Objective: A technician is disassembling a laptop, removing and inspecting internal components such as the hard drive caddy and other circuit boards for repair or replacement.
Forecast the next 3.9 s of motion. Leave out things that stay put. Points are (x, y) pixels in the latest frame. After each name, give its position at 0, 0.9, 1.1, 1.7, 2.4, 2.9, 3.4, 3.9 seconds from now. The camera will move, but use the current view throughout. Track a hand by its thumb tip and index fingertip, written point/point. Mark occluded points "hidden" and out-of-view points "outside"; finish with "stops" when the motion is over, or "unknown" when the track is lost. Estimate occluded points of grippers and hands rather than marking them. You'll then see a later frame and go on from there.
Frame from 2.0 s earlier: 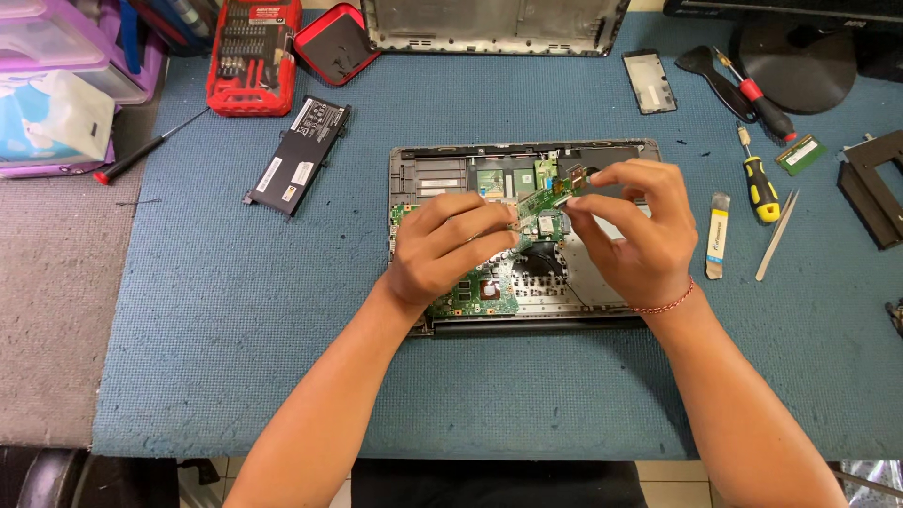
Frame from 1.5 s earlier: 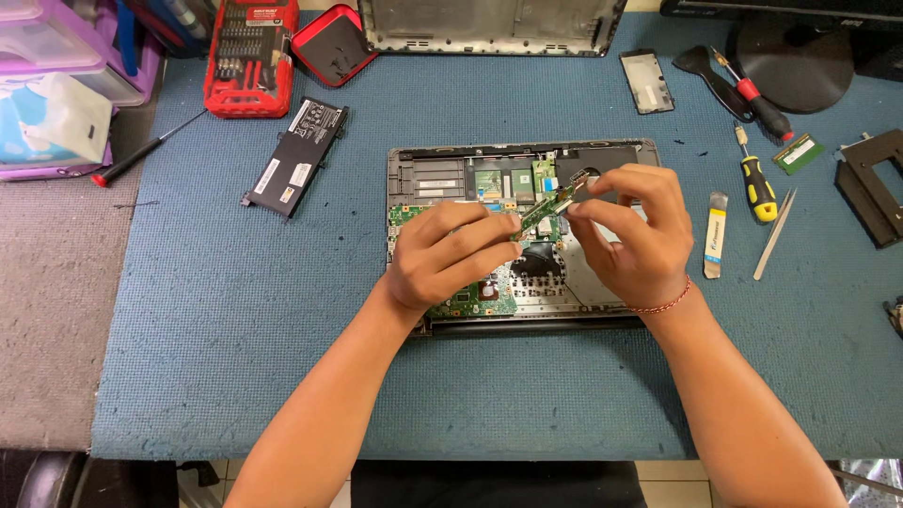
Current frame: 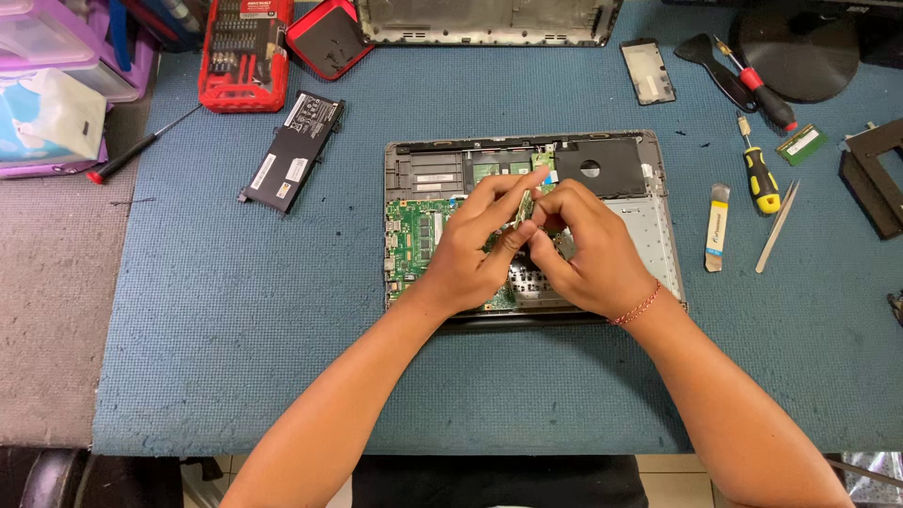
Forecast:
left hand: (532, 223)/(541, 170) (516, 211)/(525, 163) (512, 203)/(522, 160) (524, 217)/(532, 163) (522, 227)/(545, 168) (519, 223)/(536, 164) (521, 221)/(536, 162) (511, 216)/(525, 155)
right hand: (530, 222)/(536, 222) (529, 221)/(536, 212) (527, 229)/(528, 199) (531, 225)/(535, 212) (538, 234)/(537, 225) (536, 236)/(533, 222) (535, 232)/(532, 220) (532, 231)/(538, 209)

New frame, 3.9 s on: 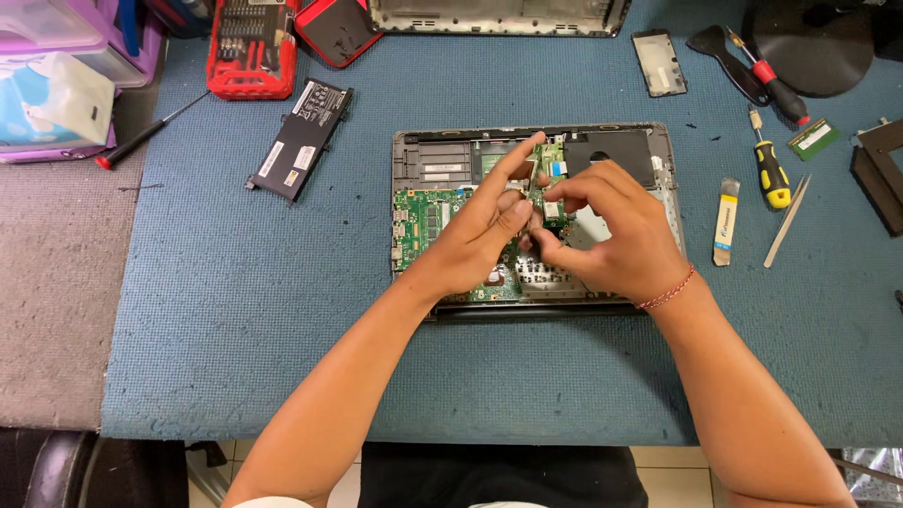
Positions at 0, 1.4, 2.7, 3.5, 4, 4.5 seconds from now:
small green circuit board: (535, 183) (487, 154) (503, 161) (533, 165) (542, 169) (548, 174)
left hand: (519, 204)/(534, 143) (495, 169)/(489, 136) (508, 175)/(506, 137) (531, 201)/(520, 150) (528, 190)/(526, 154) (528, 194)/(531, 163)
right hand: (540, 220)/(547, 197) (633, 159)/(654, 124) (555, 187)/(555, 184) (576, 180)/(558, 162) (572, 184)/(559, 183) (570, 185)/(561, 194)

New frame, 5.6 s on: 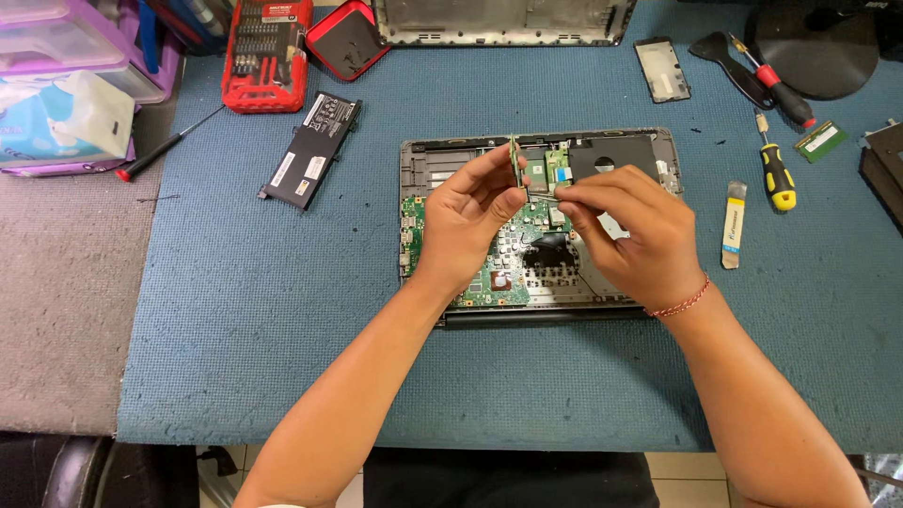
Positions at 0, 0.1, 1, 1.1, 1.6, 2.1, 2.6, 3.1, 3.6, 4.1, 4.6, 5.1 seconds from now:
small green circuit board: (516, 169) (516, 169) (515, 160) (514, 160) (514, 166) (515, 169) (511, 174) (506, 170) (502, 165) (527, 189) (527, 196) (530, 187)
small strip of blue tape: (543, 196) (544, 196) (544, 187) (544, 186) (545, 193) (538, 201) (546, 202) (730, 123) (714, 126) stops
left hand: (524, 196)/(510, 149) (525, 197)/(510, 151) (519, 190)/(512, 148) (519, 188)/(511, 148) (510, 186)/(510, 138) (504, 190)/(512, 151) (505, 202)/(516, 152) (511, 189)/(509, 144) (510, 185)/(504, 141) (534, 206)/(523, 167) (540, 207)/(527, 176) (526, 197)/(527, 156)
right hand: (564, 193)/(556, 193) (565, 193)/(558, 194) (572, 189)/(566, 195) (575, 184)/(572, 190) (575, 189)/(571, 194) (567, 196)/(561, 202) (572, 198)/(569, 202) (744, 131)/(739, 129) (738, 115)/(754, 104) (555, 202)/(553, 195) (565, 194)/(556, 200) (557, 200)/(563, 184)

